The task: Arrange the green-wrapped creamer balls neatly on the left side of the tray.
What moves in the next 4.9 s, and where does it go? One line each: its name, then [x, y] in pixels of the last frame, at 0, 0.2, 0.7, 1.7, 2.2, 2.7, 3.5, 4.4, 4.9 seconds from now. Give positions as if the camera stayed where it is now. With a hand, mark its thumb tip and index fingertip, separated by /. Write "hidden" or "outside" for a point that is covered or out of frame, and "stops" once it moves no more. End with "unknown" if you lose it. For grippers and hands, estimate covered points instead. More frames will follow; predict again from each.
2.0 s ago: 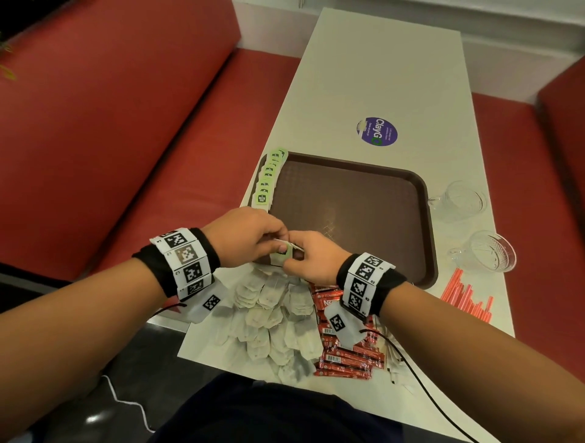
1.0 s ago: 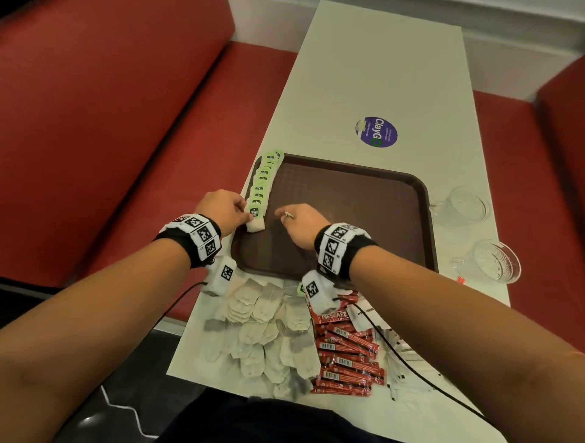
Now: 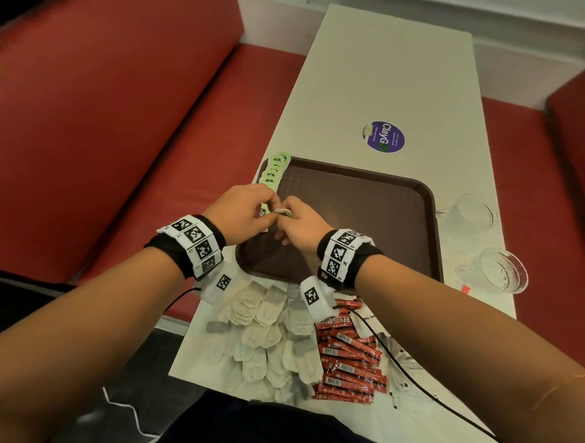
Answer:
green-tagged tea bag: [282, 213] [281, 218] [257, 227] [260, 226] [260, 226] [260, 226] hidden hidden hidden
green-tagged tea bag: hidden hidden hidden [293, 273] [313, 274] [316, 267] [309, 256] [298, 246] [253, 237]
green-tagged tea bag: hidden hidden hidden hidden [272, 305] [292, 268] [258, 230] hidden hidden
left hand: [277, 218]/[277, 214] [277, 219]/[273, 216] [259, 224]/[258, 210] [274, 270]/[273, 265] [272, 318]/[274, 304] [290, 259]/[288, 262] [258, 231]/[249, 212] [293, 244]/[293, 239] [247, 226]/[246, 230]
right hand: [277, 218]/[279, 217] [274, 222]/[279, 226] [275, 305]/[264, 288] [295, 279]/[298, 276] [313, 281]/[308, 275] [292, 274]/[292, 271] [306, 262]/[310, 258] [290, 250]/[295, 250] [295, 247]/[289, 238]

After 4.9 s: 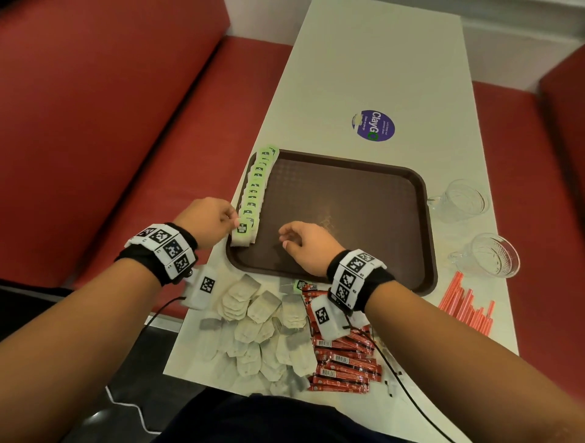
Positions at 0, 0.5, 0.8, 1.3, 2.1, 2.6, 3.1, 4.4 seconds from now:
green-tagged tea bag: [263, 306] [263, 306] [263, 306] [263, 306] [263, 306] [263, 307] [262, 274] [248, 226]
green-tagged tea bag: hidden hidden hidden hidden hidden [291, 316] [284, 282] [270, 241]
left hand: [235, 221]/[235, 226] [247, 249]/[248, 231] [243, 249]/[248, 229] [246, 239]/[250, 221] [250, 264]/[252, 258] [256, 320]/[267, 299] [257, 273]/[262, 269] [247, 217]/[247, 211]
right hand: [285, 240]/[279, 232] [282, 185]/[286, 163] [278, 169]/[277, 152] [273, 173]/[262, 154] [272, 199]/[267, 198] [288, 330]/[286, 306] [284, 265]/[291, 268] [273, 239]/[269, 237]

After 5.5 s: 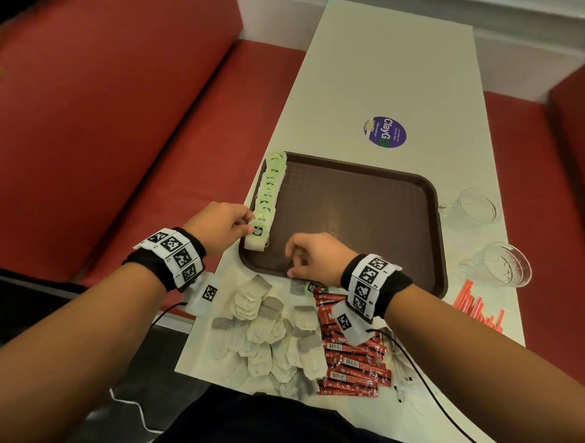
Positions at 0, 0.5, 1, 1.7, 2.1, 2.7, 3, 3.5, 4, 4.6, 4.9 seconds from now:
green-tagged tea bag: [305, 288] [299, 294] [300, 287] [301, 276] [300, 268] [295, 249] [301, 241] [299, 241] [294, 241] [261, 252] [261, 250]
green-tagged tea bag: hidden hidden [257, 287] [259, 292] [278, 282] [264, 238] [259, 245] [263, 242] hidden hidden hidden
left hand: [252, 228]/[252, 227] [256, 231]/[253, 224] [267, 246]/[263, 237] [258, 303]/[262, 291] [279, 274]/[278, 274] [258, 233]/[260, 231] [258, 237]/[258, 230] [272, 256]/[259, 240] [288, 235]/[280, 235] [258, 242]/[255, 240] [263, 239]/[256, 230]
right hand: [289, 273]/[288, 257] [308, 277]/[283, 281] [301, 285]/[295, 285] [308, 276]/[304, 272] [291, 272]/[293, 267] [283, 252]/[284, 241] [299, 247]/[303, 243] [294, 247]/[298, 248] [285, 247]/[296, 251] [289, 300]/[289, 285] [306, 323]/[298, 304]

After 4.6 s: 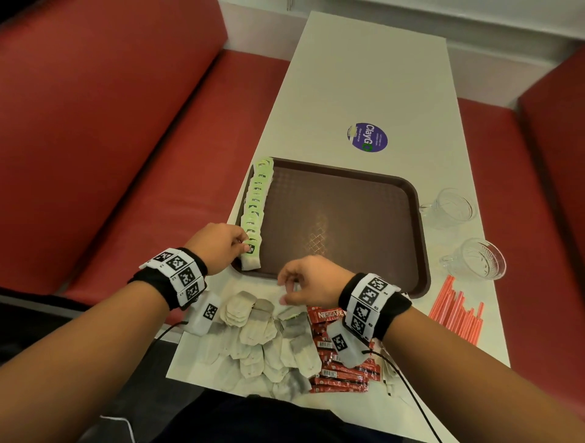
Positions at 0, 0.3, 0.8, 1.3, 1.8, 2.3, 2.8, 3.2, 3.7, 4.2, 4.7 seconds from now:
green-tagged tea bag: [292, 315] [290, 314] [306, 293] [317, 290] [303, 277] [315, 229] [318, 207] [315, 202] [314, 196] [287, 184] [279, 175]
green-tagged tea bag: hidden hidden hidden [265, 330] [287, 278] [288, 207] [282, 168] [285, 173] [286, 170] [286, 167] hidden
left hand: [247, 245]/[245, 243] [252, 243]/[245, 234] [272, 270]/[263, 264] [260, 340]/[260, 327] [293, 277]/[293, 276] [286, 207]/[283, 211] [282, 170]/[280, 163] [286, 178]/[282, 179] [318, 197]/[312, 194] [284, 185]/[283, 178] [279, 178]/[275, 162]
right hand: [279, 301]/[279, 286] [297, 322]/[288, 305] [304, 293]/[313, 294] [314, 293]/[319, 293] [285, 285]/[294, 286] [305, 232]/[309, 221] [316, 208]/[317, 212] [312, 208]/[310, 210] [307, 197]/[311, 201] [299, 239]/[302, 224] [302, 346]/[305, 318]

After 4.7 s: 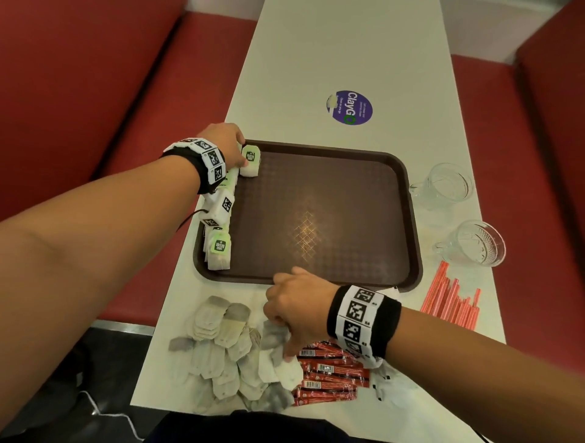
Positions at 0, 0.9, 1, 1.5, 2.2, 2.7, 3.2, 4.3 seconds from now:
green-tagged tea bag: [273, 334] [265, 322] [276, 308] [299, 293] [302, 272] [304, 253] [303, 222] [298, 205]
green-tagged tea bag: hidden hidden hidden [266, 325] [277, 256] [269, 251] [256, 182] hidden
left hand: [249, 164]/[243, 145] [252, 220]/[252, 219] [253, 258]/[255, 255] [261, 333]/[277, 305] [262, 262]/[258, 264] [264, 255]/[261, 251] [252, 184]/[249, 179] [299, 163]/[290, 168]
right hand: [281, 359]/[284, 326] [268, 329]/[269, 320] [275, 312]/[271, 306] [307, 294]/[287, 279] [278, 253]/[290, 280] [277, 246]/[277, 243] [283, 217]/[281, 211] [301, 203]/[305, 200]

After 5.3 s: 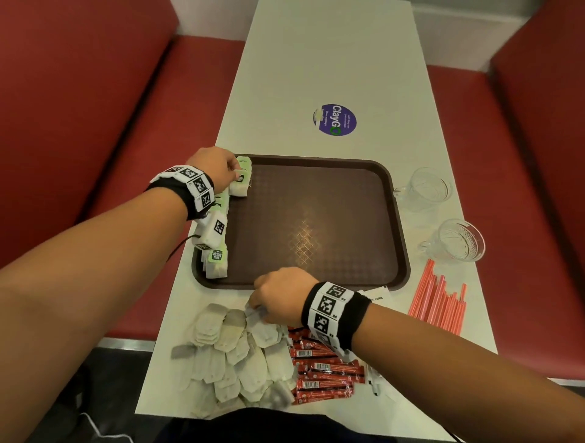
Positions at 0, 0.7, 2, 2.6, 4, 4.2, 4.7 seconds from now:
green-tagged tea bag: [258, 318] [267, 267] [297, 251] [307, 263] [295, 213] [290, 213] [284, 217]
green-tagged tea bag: hidden [261, 316] [263, 322] [277, 274] [240, 192] stops
left hand: [238, 175]/[237, 176] [254, 206]/[261, 200] [264, 309]/[276, 303] [263, 274]/[262, 272] [239, 195]/[225, 180] [238, 196]/[228, 184] [247, 194]/[244, 188]
right hand: [259, 313]/[252, 306] [277, 265]/[280, 262] [296, 252]/[301, 256] [287, 255]/[298, 271] [293, 218]/[294, 217] [289, 217]/[290, 219] [286, 219]/[286, 220]

